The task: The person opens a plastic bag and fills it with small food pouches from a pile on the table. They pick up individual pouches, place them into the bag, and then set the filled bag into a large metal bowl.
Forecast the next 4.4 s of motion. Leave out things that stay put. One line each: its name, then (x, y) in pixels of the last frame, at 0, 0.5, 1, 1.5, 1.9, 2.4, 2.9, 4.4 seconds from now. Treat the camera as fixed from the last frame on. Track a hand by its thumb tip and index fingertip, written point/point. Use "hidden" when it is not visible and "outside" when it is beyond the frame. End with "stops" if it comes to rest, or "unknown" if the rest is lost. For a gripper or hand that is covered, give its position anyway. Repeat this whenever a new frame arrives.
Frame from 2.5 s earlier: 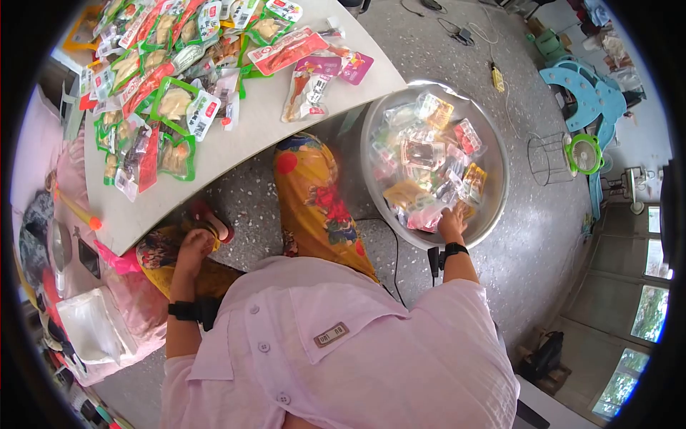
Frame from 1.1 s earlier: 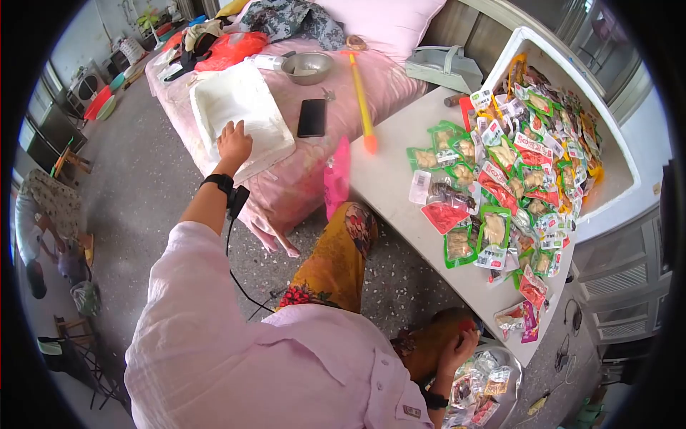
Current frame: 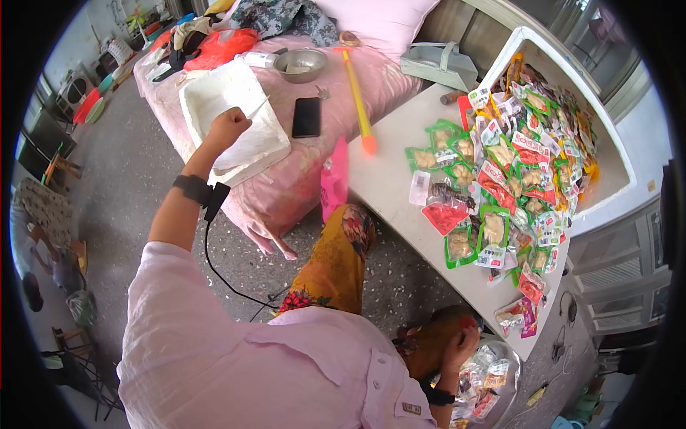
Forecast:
clear zip bag: (238, 116) (365, 232) (387, 258) (387, 267) (389, 265) (391, 264) (403, 267) (404, 201)
left hand: (248, 124)/(242, 125) (386, 263)/(378, 264) (411, 295)/(402, 293) (406, 294)/(400, 295) (402, 296)/(399, 298) (407, 300)/(402, 299) (391, 286)/(395, 283) (419, 228)/(416, 226)
right hand: (463, 333)/(465, 330) (409, 290)/(407, 287) (414, 284)/(410, 285) (417, 289)/(410, 291) (415, 292)/(409, 293) (415, 293)/(412, 294) (419, 283)/(415, 283) (495, 237)/(507, 235)

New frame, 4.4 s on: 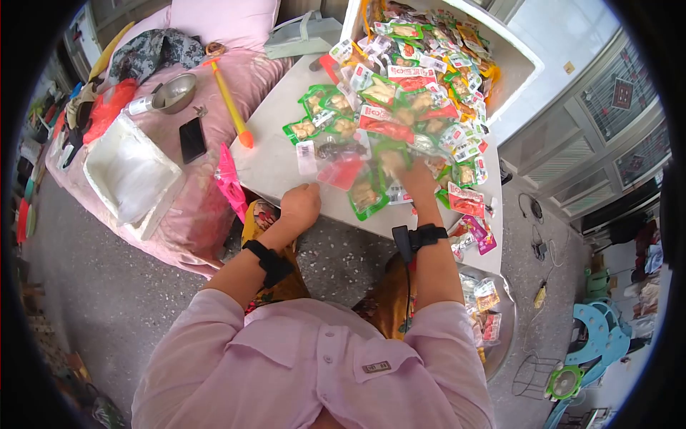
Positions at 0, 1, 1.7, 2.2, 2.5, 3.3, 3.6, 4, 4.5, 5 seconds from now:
green food pouch with white label: (396, 169) (358, 201) (343, 200) (332, 201) (323, 193) (300, 170) stops
right hand: (400, 172)/(414, 165) (374, 185)/(374, 184) (348, 184)/(346, 183) (348, 217)/(349, 214) (343, 211)/(342, 208) (393, 197)/(395, 190) (436, 208)/(438, 203) (441, 201)/(450, 193) stops

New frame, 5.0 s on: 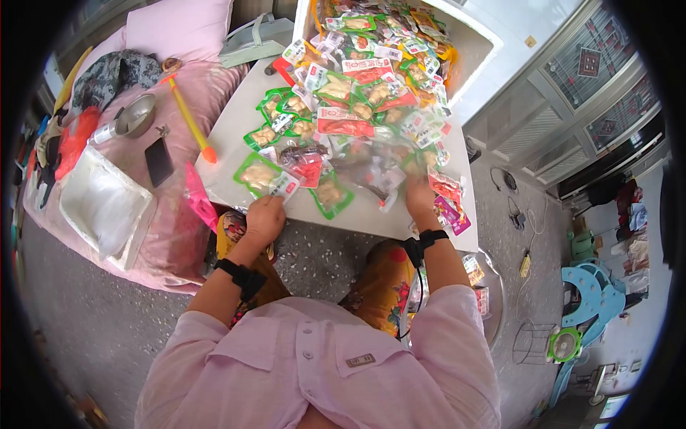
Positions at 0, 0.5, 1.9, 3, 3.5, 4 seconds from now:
green food pouch with white label: (416, 164) (420, 171) (331, 222) (279, 202) (258, 189) (254, 186)
left hand: (279, 209)/(281, 201) (280, 208)/(281, 201) (289, 227)/(281, 212) (282, 214)/(280, 210) stops
right hand: (411, 184)/(412, 178) (440, 174)/(442, 162) (348, 228)/(348, 221) (289, 204)/(287, 196) (285, 201)/(285, 201) (348, 182)/(347, 177)

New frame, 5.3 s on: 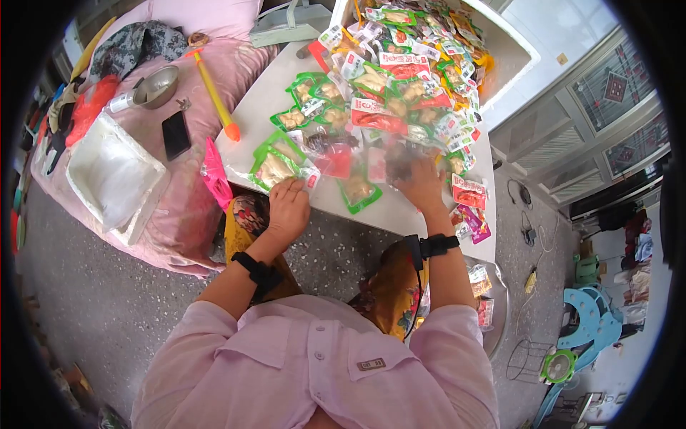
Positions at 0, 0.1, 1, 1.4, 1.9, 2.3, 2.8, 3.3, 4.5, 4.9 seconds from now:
clear zip bag: (281, 163) (281, 163) (280, 164) (278, 164) (276, 161) (275, 160) (274, 161) (277, 167) (281, 174) (286, 178)
green food pouch with white label: (278, 169) (278, 169) (277, 170) (276, 171) (274, 169) (273, 167) (273, 168) (273, 172) (278, 180) (274, 186)
green food pouch with white label: (368, 77) (368, 77) (368, 77) (368, 77) (368, 77) (368, 77) (354, 76) (351, 138) (339, 200) (316, 189)
clear pouch of dark meat: (397, 167) (392, 167) (405, 188) (399, 180) stops
right hand: (401, 182)/(412, 160) (391, 185)/(402, 159) (424, 187)/(422, 178) (415, 188)/(417, 178) (389, 140)/(394, 136) (371, 97)/(376, 93) (354, 79)/(358, 77) (385, 138)/(385, 137) (358, 204)/(353, 194) (332, 200)/(329, 191)

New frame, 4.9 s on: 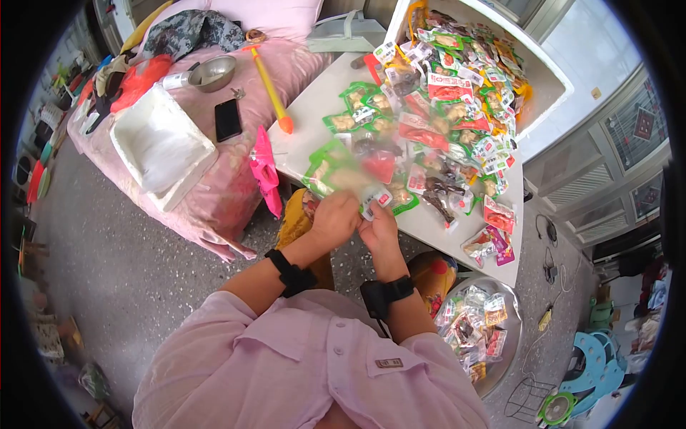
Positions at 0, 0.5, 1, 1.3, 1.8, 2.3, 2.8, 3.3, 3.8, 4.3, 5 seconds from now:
clear zip bag: (334, 172) (336, 173) (341, 177) (349, 177) (374, 197) (424, 267) (437, 295) (495, 328) (453, 354) (466, 353) (464, 340)
green food pouch with white label: (359, 189) (342, 175) (342, 176) (345, 175) (371, 205) (413, 271) (468, 311) (493, 330) (452, 353) (465, 352) (463, 341)
left hand: (355, 212)/(355, 206) (345, 214)/(347, 208) (333, 221)/(338, 212) (326, 193)/(333, 185) (332, 163)/(338, 164) (379, 240)/(383, 243) (408, 273)/(412, 271) (350, 256)/(350, 257) (345, 256)/(344, 256) (345, 255)/(345, 255) (347, 246)/(348, 246)
right hand: (373, 200)/(371, 191) (354, 196)/(352, 198) (379, 205)/(378, 201) (382, 190)/(385, 174) (420, 182)/(419, 179) (439, 269)/(440, 263) (427, 298)/(429, 294) (502, 336)/(501, 336) (467, 359)/(465, 360) (475, 360)/(473, 361) (448, 288)/(455, 284)

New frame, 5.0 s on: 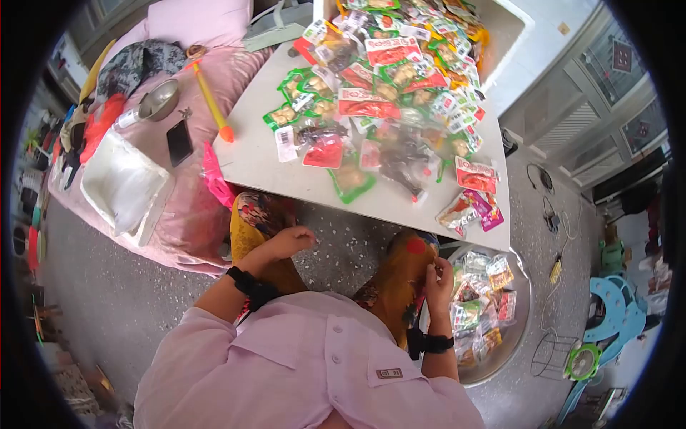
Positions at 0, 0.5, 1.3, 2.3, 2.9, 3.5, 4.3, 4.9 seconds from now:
clear zip bag: hidden hidden hidden (126, 191) (211, 185) (274, 235) (263, 217) (233, 162)
left hand: (311, 242)/(313, 241) (145, 183)/(139, 175) (121, 191)/(113, 183) (130, 187)/(128, 195) (240, 217)/(235, 221) (304, 252)/(303, 257) (286, 246)/(285, 241) (268, 189)/(267, 185)
right hand: (429, 267)/(437, 262) (408, 263)/(413, 255) (408, 262)/(412, 254) (409, 264)/(412, 257) (351, 238)/(350, 231) (315, 244)/(310, 243) (295, 240)/(293, 241) (301, 177)/(303, 171)

